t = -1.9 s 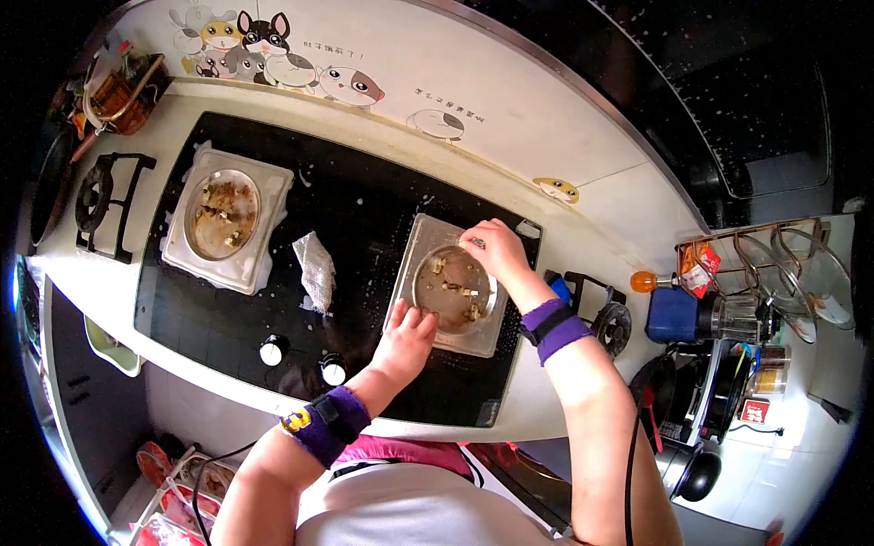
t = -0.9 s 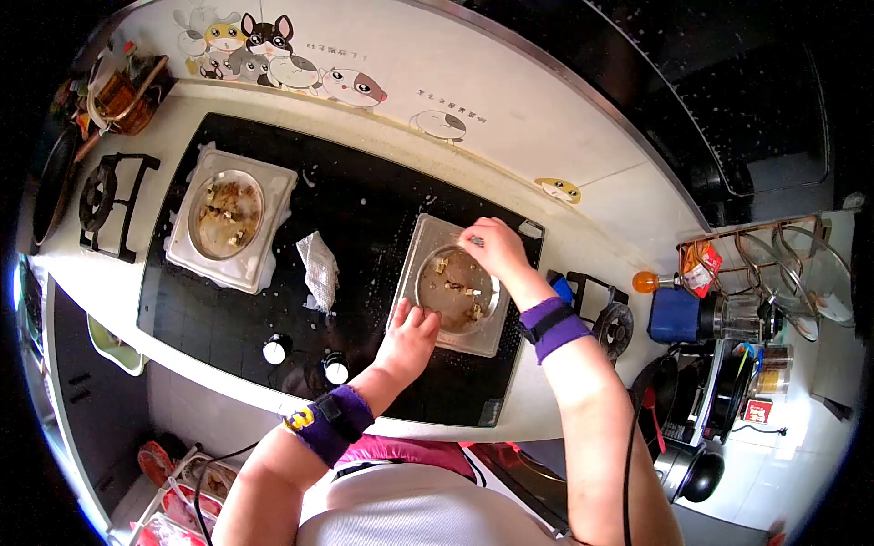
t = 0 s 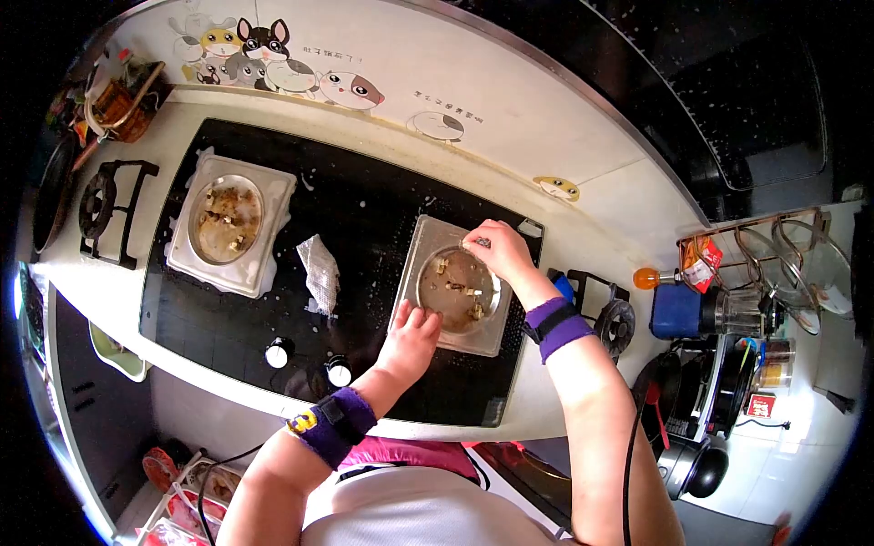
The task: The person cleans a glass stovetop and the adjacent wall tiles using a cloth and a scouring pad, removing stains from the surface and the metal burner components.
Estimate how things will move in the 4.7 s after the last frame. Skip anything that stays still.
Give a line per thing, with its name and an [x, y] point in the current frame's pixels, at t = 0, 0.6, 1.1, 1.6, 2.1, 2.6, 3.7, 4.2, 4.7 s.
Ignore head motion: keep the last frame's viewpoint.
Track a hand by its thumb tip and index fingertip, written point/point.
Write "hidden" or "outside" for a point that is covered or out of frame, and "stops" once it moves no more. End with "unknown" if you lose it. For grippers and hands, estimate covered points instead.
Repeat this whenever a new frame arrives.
gray steel wool scouring pad: [482, 243] [476, 243] [485, 239] [461, 227] [473, 230] [497, 239] [482, 255] [458, 260] [514, 300]
right hand: [465, 244]/[467, 243] [460, 245]/[462, 242] [468, 237]/[471, 234] [444, 225]/[449, 223] [456, 232]/[459, 228] [477, 241]/[481, 238] [465, 256]/[468, 254] [453, 259]/[454, 257] [505, 287]/[507, 284]

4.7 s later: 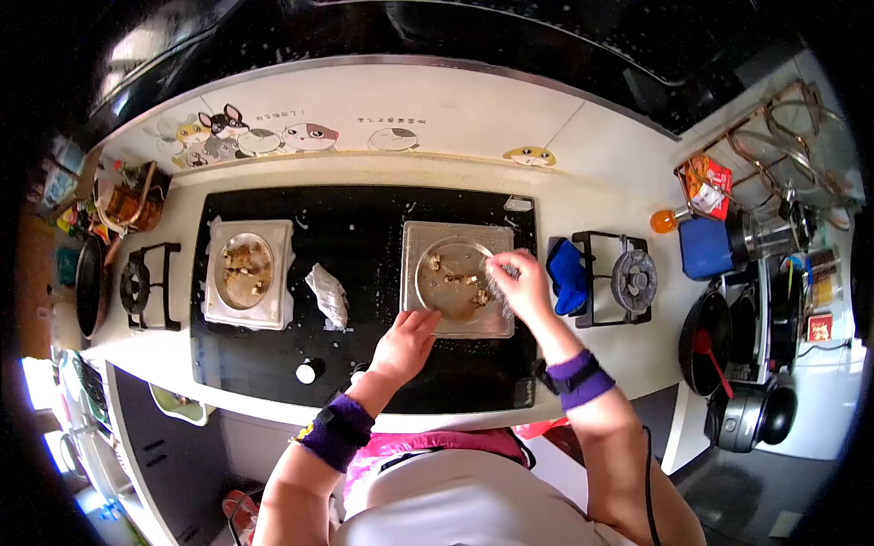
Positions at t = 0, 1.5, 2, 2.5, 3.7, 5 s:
gray steel wool scouring pad: [503, 277] [409, 261] [406, 246] [418, 252] [419, 266] [424, 286]
left hand: [429, 338]/[438, 313] [397, 288]/[416, 269] [406, 269]/[431, 251] [410, 271]/[429, 251] [419, 284]/[424, 265] [421, 311]/[421, 280]
right hand: [490, 267]/[492, 263] [457, 340]/[467, 314] stops

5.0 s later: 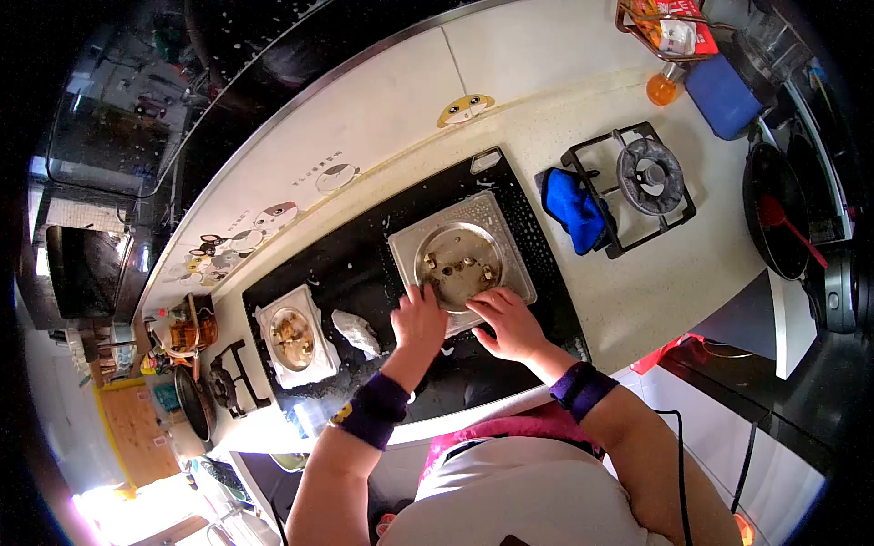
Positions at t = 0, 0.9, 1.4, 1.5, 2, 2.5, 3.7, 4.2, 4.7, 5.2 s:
gray steel wool scouring pad: [429, 288] [428, 288] [439, 308] [442, 310] [460, 305] [454, 291] [432, 279] stops
left hand: [437, 311]/[424, 284] [431, 315]/[422, 287] [437, 335]/[437, 304] [444, 335]/[445, 305] [461, 330]/[461, 302] [465, 316]/[467, 289] [440, 301]/[427, 282] [440, 306]/[434, 278] [436, 303]/[434, 273] [440, 297]/[434, 268]
right hand: [477, 330]/[471, 302] [481, 325]/[474, 303] [502, 313]/[487, 298] [503, 312]/[487, 297] [509, 308]/[494, 296] [508, 309]/[494, 298] stops

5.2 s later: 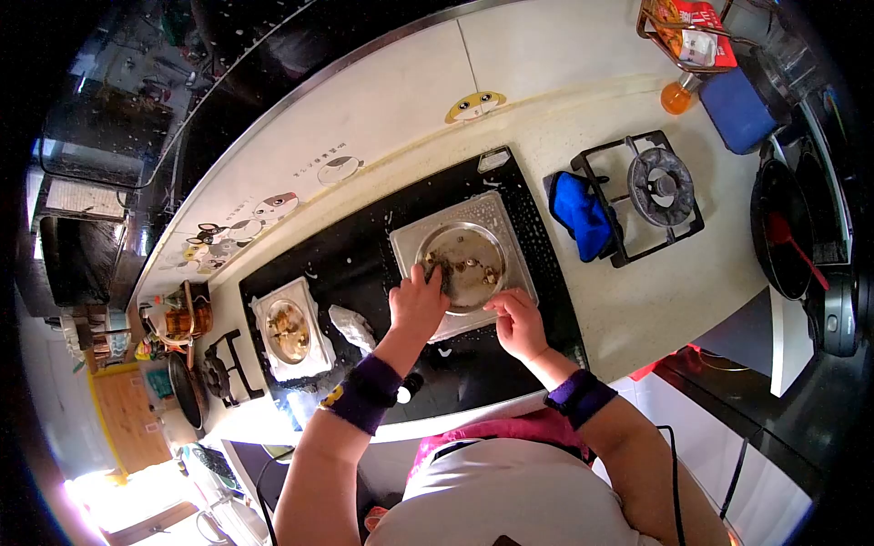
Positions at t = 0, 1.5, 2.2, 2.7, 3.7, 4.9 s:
gray steel wool scouring pad: [436, 274] [399, 315] [303, 357] [300, 330] [299, 320] [291, 319]
left hand: [440, 297]/[435, 267] [406, 338]/[399, 317] [307, 371]/[298, 350] [286, 381]/[269, 361] unknown
right hand: [504, 314]/[492, 307] [500, 312]/[486, 306] [312, 374]/[304, 353] [312, 340]/[297, 327] [312, 336]/[297, 322] [303, 336]/[291, 323]

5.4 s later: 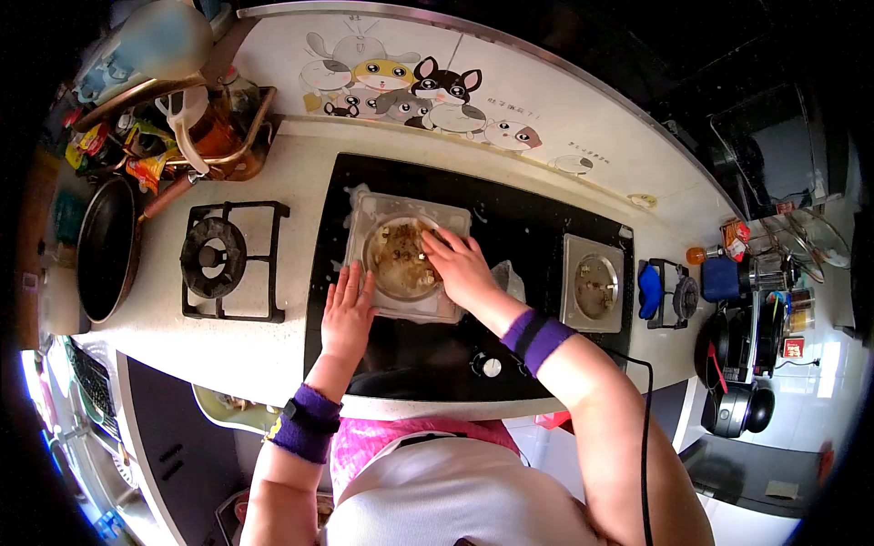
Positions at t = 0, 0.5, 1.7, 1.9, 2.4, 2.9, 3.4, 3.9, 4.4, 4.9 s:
gray steel wool scouring pad: [434, 243] [447, 266] [439, 254] [435, 241] [454, 254] [412, 231] [417, 234] [401, 226] [402, 224] [421, 226]
right hand: [443, 268]/[428, 248] [451, 285]/[436, 261] [455, 285]/[430, 249] [453, 275]/[425, 239] [459, 267]/[440, 239] [420, 244]/[401, 233] [430, 245]/[413, 241] [412, 236]/[398, 231] [408, 234]/[398, 229] [418, 240]/[416, 233]

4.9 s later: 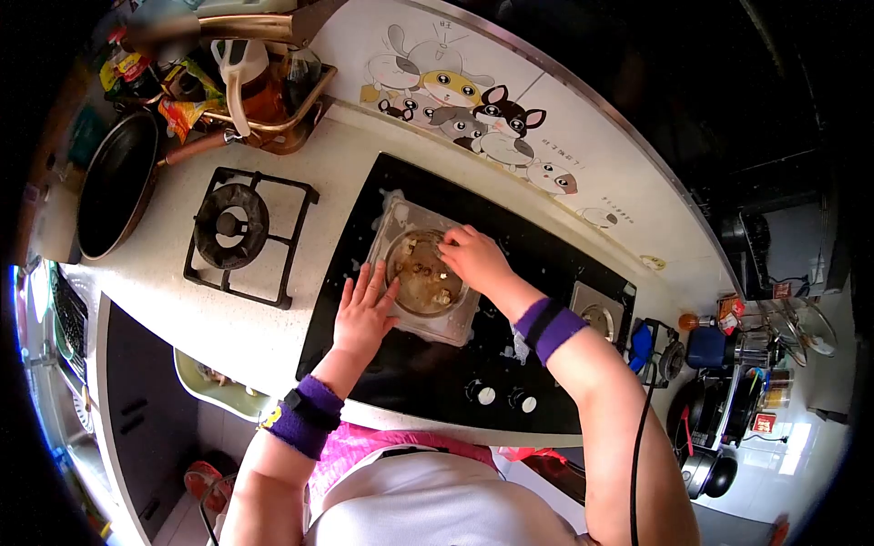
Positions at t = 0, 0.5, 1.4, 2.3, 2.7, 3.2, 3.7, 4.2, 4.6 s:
gray steel wool scouring pad: [449, 246] [452, 252] [464, 269] [443, 311] [452, 308] [461, 300] [465, 293] [417, 318] [413, 322]
right hand: [443, 259]/[443, 251] [450, 261]/[444, 250] [458, 278]/[456, 263] [441, 335]/[454, 316] [453, 337]/[456, 307] [460, 316]/[461, 296] [468, 313]/[458, 296] [419, 339]/[416, 312] [417, 328]/[430, 287]

